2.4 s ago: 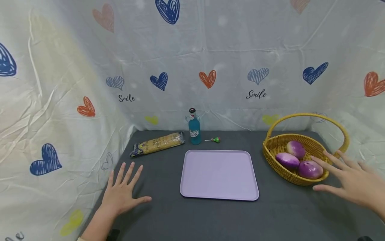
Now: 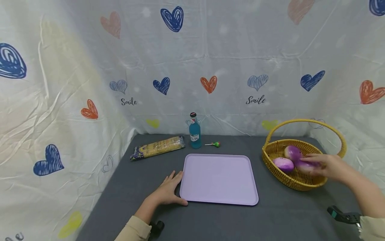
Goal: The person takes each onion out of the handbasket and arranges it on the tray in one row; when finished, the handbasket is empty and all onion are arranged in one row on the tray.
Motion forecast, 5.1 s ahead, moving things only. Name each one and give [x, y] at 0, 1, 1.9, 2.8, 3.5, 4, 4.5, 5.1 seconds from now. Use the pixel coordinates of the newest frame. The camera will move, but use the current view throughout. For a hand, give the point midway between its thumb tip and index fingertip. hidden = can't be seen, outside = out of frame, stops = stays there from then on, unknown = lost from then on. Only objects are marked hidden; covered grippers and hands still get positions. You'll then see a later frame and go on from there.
purple onion: [307, 167] [297, 160] [287, 157] [273, 157] [261, 156] [253, 156] [247, 158] [239, 159]
right hand: [305, 168] [298, 163] [288, 161] [273, 160] [261, 159] [253, 159] [246, 160] [239, 162]

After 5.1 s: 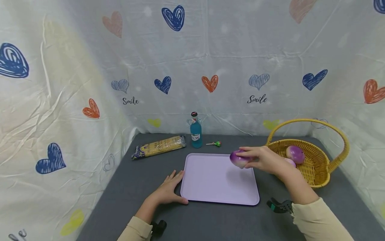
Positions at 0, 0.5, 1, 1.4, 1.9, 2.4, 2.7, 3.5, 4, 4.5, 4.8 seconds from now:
purple onion: [240, 159] [235, 161] [232, 161] [228, 161] [225, 162] [222, 162] [220, 162] [213, 164] [209, 165] [206, 167] [204, 167]
right hand: [240, 161] [235, 163] [231, 164] [228, 164] [225, 164] [221, 164] [220, 165] [213, 166] [208, 167] [205, 168] [202, 169]

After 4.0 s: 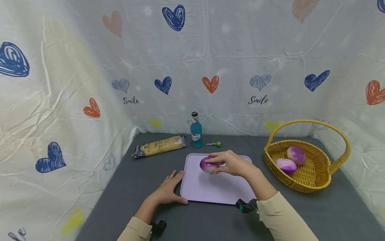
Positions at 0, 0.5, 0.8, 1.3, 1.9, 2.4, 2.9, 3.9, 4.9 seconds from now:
purple onion: [209, 165] [206, 167] [203, 167] [197, 170] stops
right hand: [208, 168] [204, 169] [202, 169] [196, 172] [192, 172] [193, 172] [193, 171] [198, 166] [207, 163]

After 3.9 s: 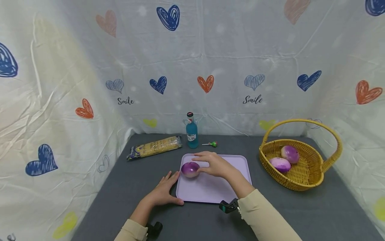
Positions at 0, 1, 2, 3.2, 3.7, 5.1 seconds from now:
right hand: [193, 166] [202, 163] [218, 161] [241, 158] [255, 156] [286, 153]

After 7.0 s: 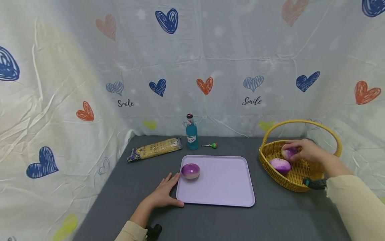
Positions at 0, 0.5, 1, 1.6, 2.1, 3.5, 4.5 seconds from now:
purple and white onion: [290, 153] [289, 151] [288, 149] [286, 150] [282, 151] [271, 153] [260, 157]
right hand: [284, 154] [283, 151] [285, 150] [282, 151] [278, 152] [268, 155] [257, 158]

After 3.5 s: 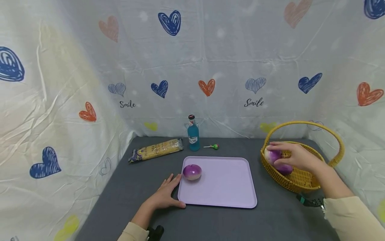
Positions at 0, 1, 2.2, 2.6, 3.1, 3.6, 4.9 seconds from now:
purple and white onion: [274, 155] [262, 158] [248, 160] [244, 161] [237, 164] [232, 165] [219, 171]
right hand: [270, 157] [259, 160] [245, 164] [240, 165] [234, 167] [229, 167] [215, 173]

